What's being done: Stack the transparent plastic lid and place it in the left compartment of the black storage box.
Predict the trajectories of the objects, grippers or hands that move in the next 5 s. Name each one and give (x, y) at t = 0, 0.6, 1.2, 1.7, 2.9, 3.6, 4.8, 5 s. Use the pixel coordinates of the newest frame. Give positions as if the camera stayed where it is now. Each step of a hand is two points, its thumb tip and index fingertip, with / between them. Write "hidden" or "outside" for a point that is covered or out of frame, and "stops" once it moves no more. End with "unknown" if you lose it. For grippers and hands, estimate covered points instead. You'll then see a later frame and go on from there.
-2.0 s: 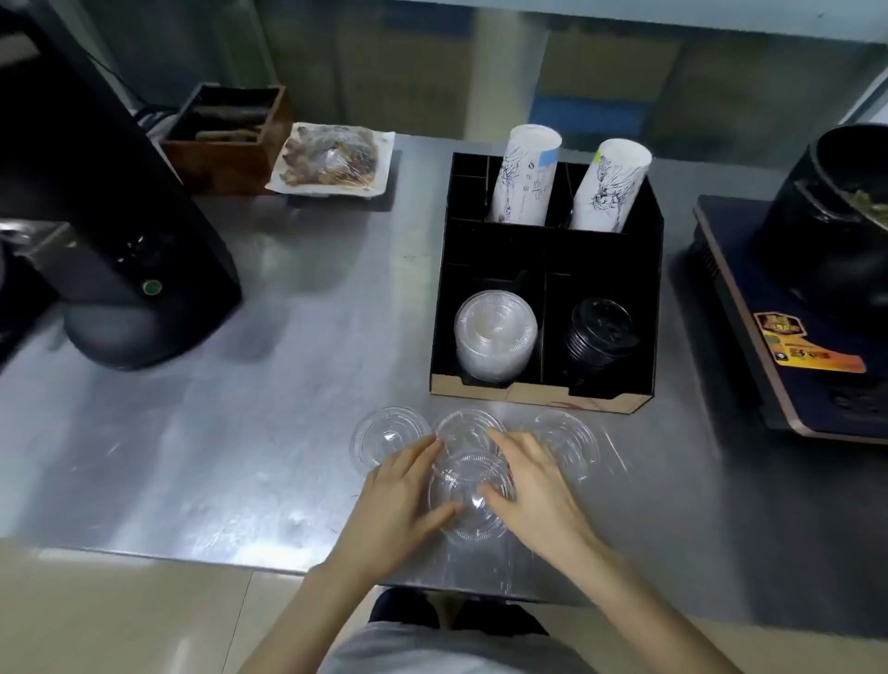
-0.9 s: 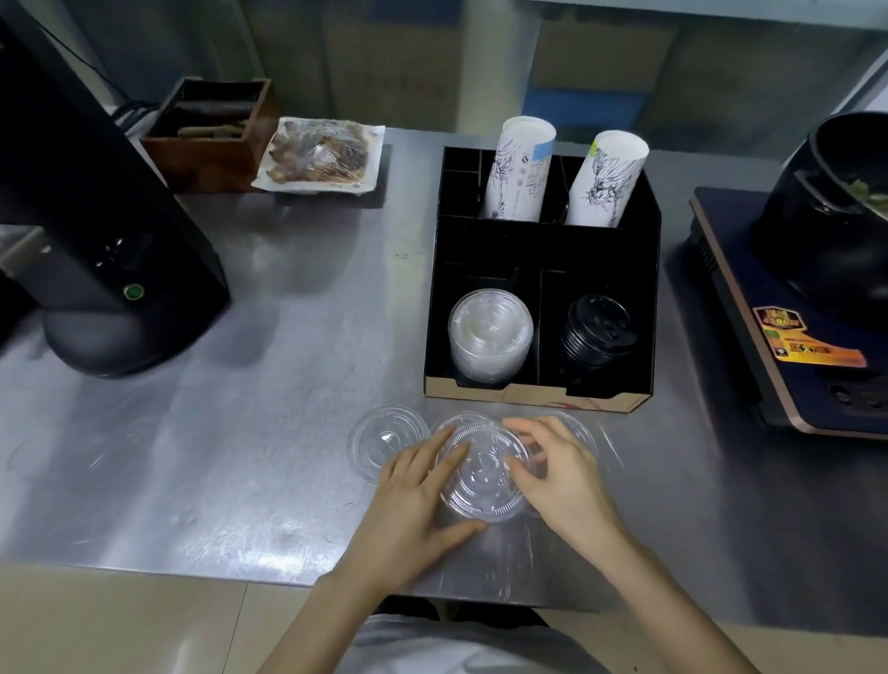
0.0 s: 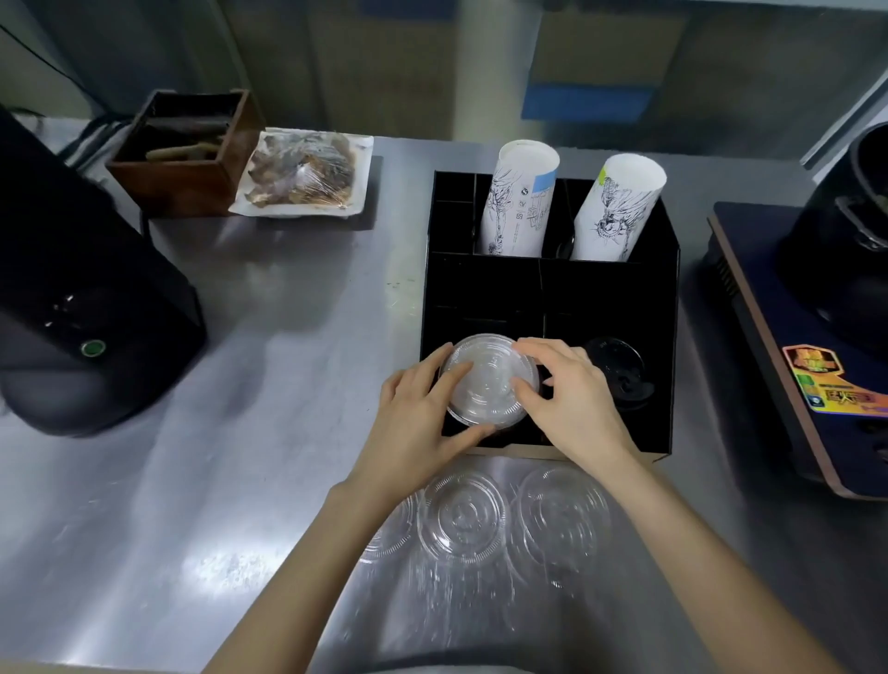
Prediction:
transparent plastic lid: (563, 510) (563, 510) (563, 510) (563, 510) (535, 526) (492, 383) (494, 374) (493, 375)
left hand: (489, 426)/(468, 360) (490, 417)/(478, 356) (489, 421)/(485, 359) (533, 521)/(532, 465) (545, 572)/(522, 498) (490, 428)/(476, 367) (483, 421)/(473, 363) (462, 440)/(460, 391)
right hand: (514, 373)/(509, 337) (515, 389)/(518, 349) (526, 411)/(539, 351) (579, 498)/(583, 449) (568, 501)/(558, 470) (523, 390)/(518, 352) (521, 402)/(523, 364) (533, 420)/(530, 384)

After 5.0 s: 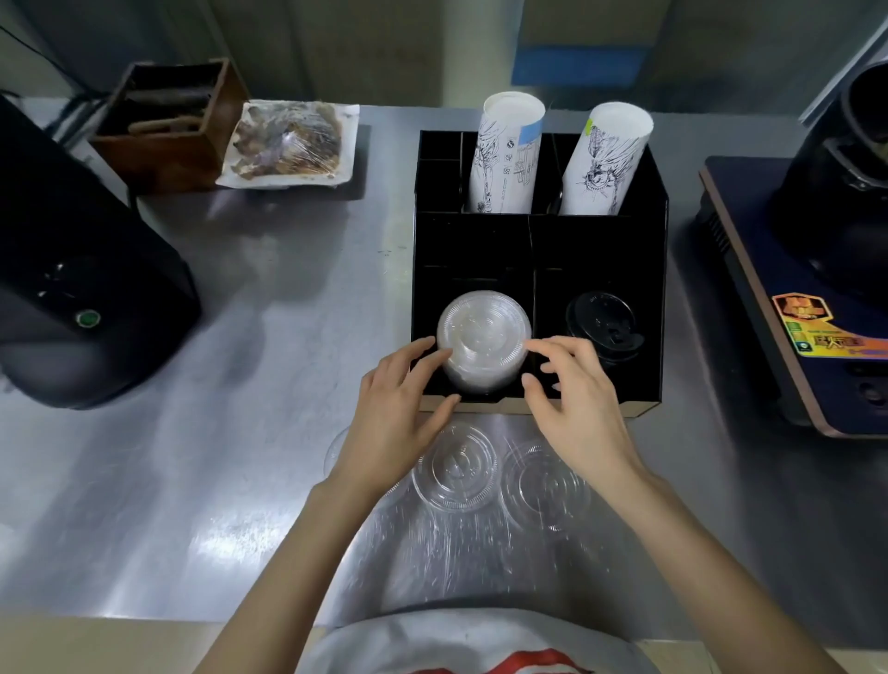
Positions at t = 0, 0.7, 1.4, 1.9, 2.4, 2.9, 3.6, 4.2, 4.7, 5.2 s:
transparent plastic lid: (455, 467) (457, 469) (467, 442) (479, 375) (484, 333) stops
transparent plastic lid: (544, 488) (544, 488) (544, 488) (544, 488) (544, 488) (544, 488) (544, 488) (547, 486) (538, 479) (512, 400)
left hand: (454, 396)/(450, 348) (459, 508)/(432, 430) (463, 492)/(444, 414) (475, 421)/(454, 351) (470, 376)/(458, 316) (462, 371)/(458, 316) (496, 455)/(491, 390) (531, 529)/(525, 438) (530, 522)/(518, 436) (505, 448)/(492, 377)
right hand: (523, 373)/(520, 338) (469, 490)/(472, 428) (485, 491)/(483, 412) (495, 421)/(497, 349) (494, 376)/(500, 312) (497, 376)/(506, 315) (541, 430)/(542, 378) (573, 489)/(573, 452) (565, 468)/(561, 435) (555, 380)/(541, 354)

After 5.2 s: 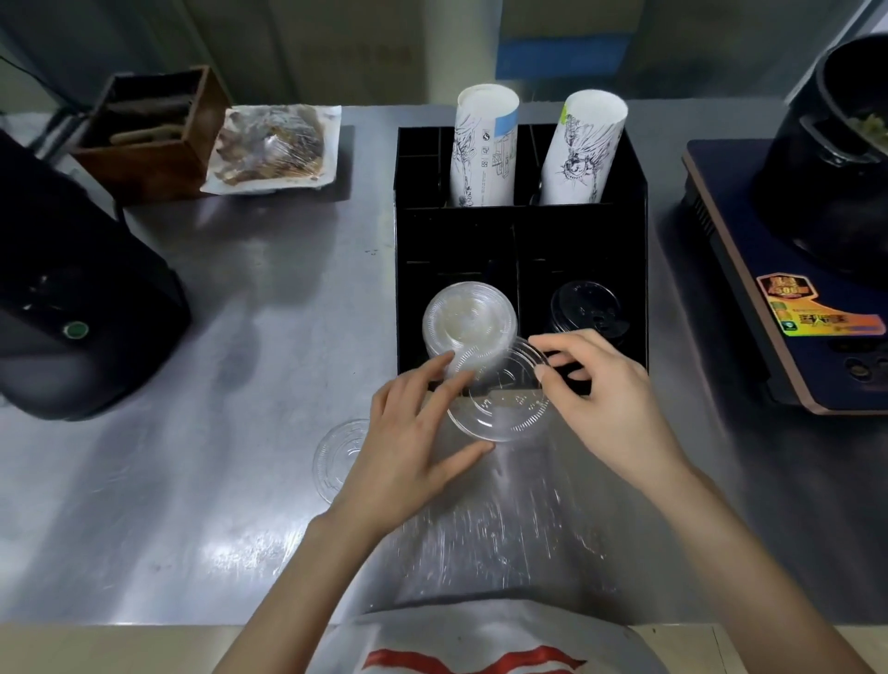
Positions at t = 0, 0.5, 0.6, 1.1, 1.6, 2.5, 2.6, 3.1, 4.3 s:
transparent plastic lid: (497, 389) (471, 320) (469, 320) (468, 321) (467, 322) (467, 322) (467, 322) (467, 322) hidden
transparent plastic lid: (351, 461) (351, 461) (351, 461) (351, 461) (351, 461) (359, 452) (362, 451) (425, 376) (468, 316)
left hand: (490, 436)/(475, 367) (457, 367)/(442, 313) (452, 366)/(442, 314) (443, 362)/(444, 311) (343, 436)/(329, 392) (336, 471)/(324, 447) (333, 465)/(325, 446) (392, 378)/(381, 364) (472, 352)/(439, 293)
right hand: (537, 367)/(523, 342) (498, 313)/(489, 283) (495, 314)/(486, 285) (496, 332)/(492, 294) (401, 424)/(386, 394) (378, 455)/(384, 416) (381, 451)/(384, 407) (456, 379)/(467, 331) (475, 337)/(492, 278)

